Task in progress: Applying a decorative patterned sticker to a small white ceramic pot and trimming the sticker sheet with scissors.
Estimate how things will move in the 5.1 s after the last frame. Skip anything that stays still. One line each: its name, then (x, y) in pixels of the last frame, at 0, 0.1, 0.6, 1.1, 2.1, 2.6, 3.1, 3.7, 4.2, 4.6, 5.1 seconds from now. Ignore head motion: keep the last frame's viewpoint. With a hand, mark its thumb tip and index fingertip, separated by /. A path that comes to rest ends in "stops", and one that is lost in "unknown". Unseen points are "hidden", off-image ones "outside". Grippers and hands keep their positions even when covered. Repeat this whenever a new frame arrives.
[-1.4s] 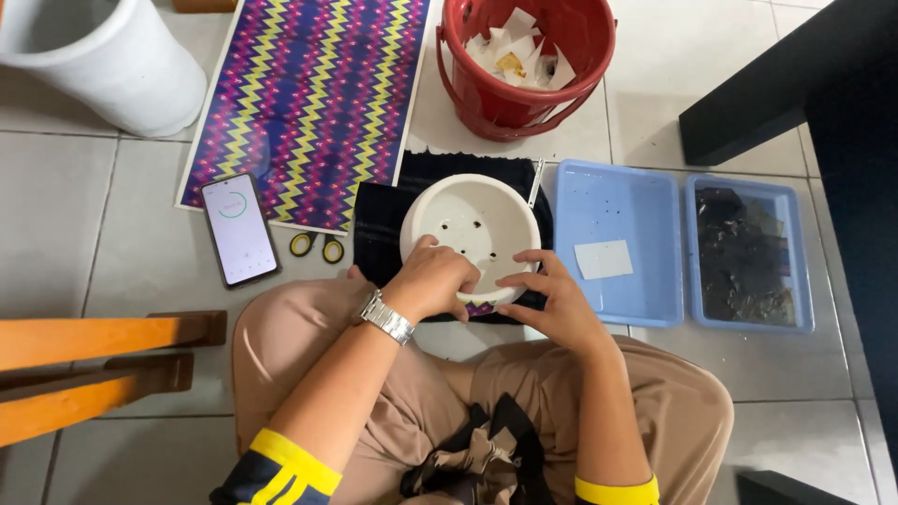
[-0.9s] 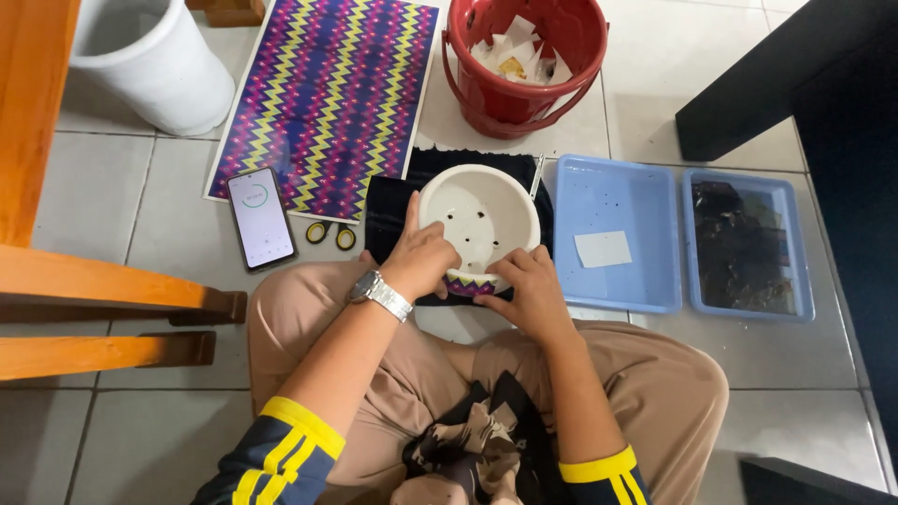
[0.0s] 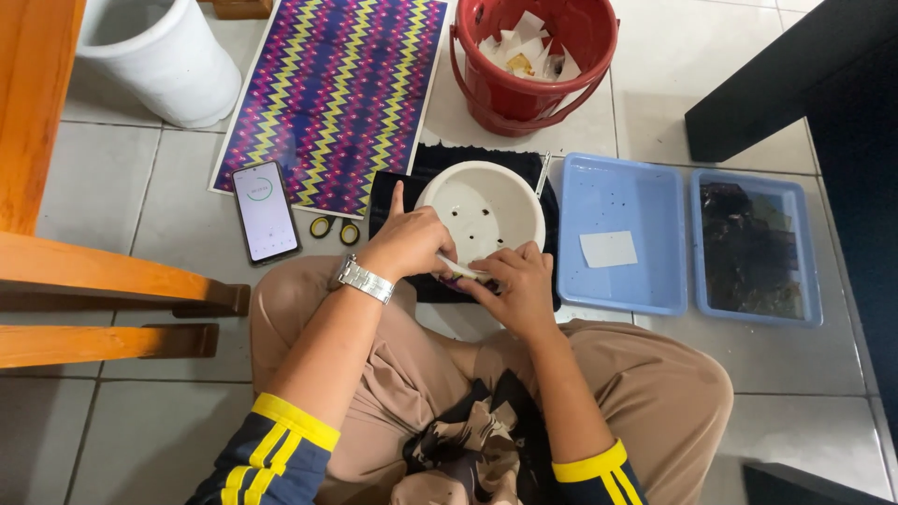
purple zigzag patterned sticker sheet: (334, 95) (334, 95) (334, 95) (334, 95) (329, 87) (331, 58) (317, 42) (310, 6) (508, 52) (515, 56) (517, 65)
black and yellow scissors: (335, 222) (335, 222) (335, 222) (335, 222) (324, 223) (335, 203) (330, 190) (473, 250) (580, 266) (555, 238) (551, 267)
left hand: (452, 278)/(454, 259) (453, 279)/(455, 261) (458, 279)/(457, 261) (310, 151)/(205, 133) (297, 181)/(259, 189) (315, 154)/(318, 155) (311, 107)/(286, 101) (298, 134)/(259, 92) (470, 167)/(450, 125) (471, 174)/(475, 174) (494, 184)/(498, 194)
right hand: (458, 281)/(471, 269) (454, 282)/(465, 269) (461, 278)/(466, 273) (555, 233)/(561, 219) (337, 245)/(338, 235) (338, 231)/(336, 219) (328, 231)/(343, 224) (476, 273)/(470, 262) (587, 283)/(560, 279) (558, 258)/(537, 260) (556, 284)/(530, 283)

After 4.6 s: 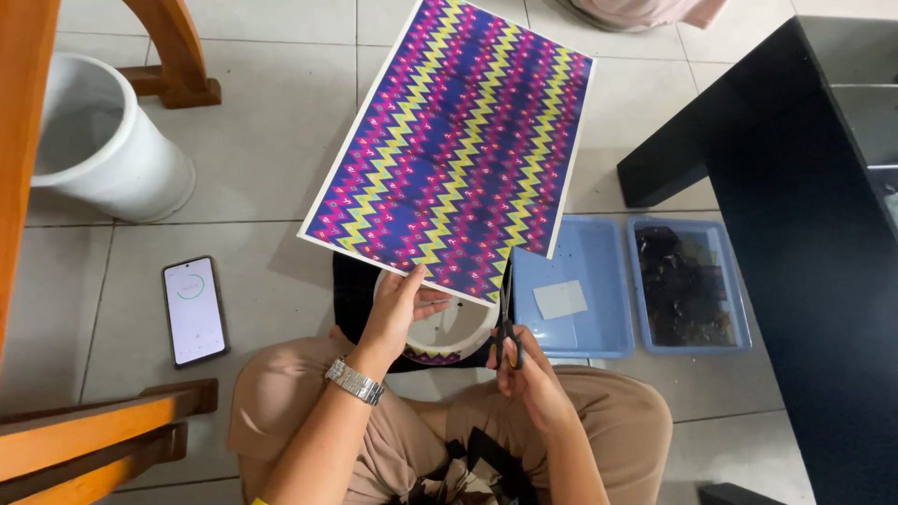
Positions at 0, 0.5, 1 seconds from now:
black and yellow scissors: (505, 320) (504, 345) (516, 344)
left hand: (424, 265)/(428, 262) (445, 276)/(450, 282) (424, 269)/(426, 258)
right hand: (509, 339)/(493, 337) (510, 363)/(489, 358) (520, 361)/(500, 356)

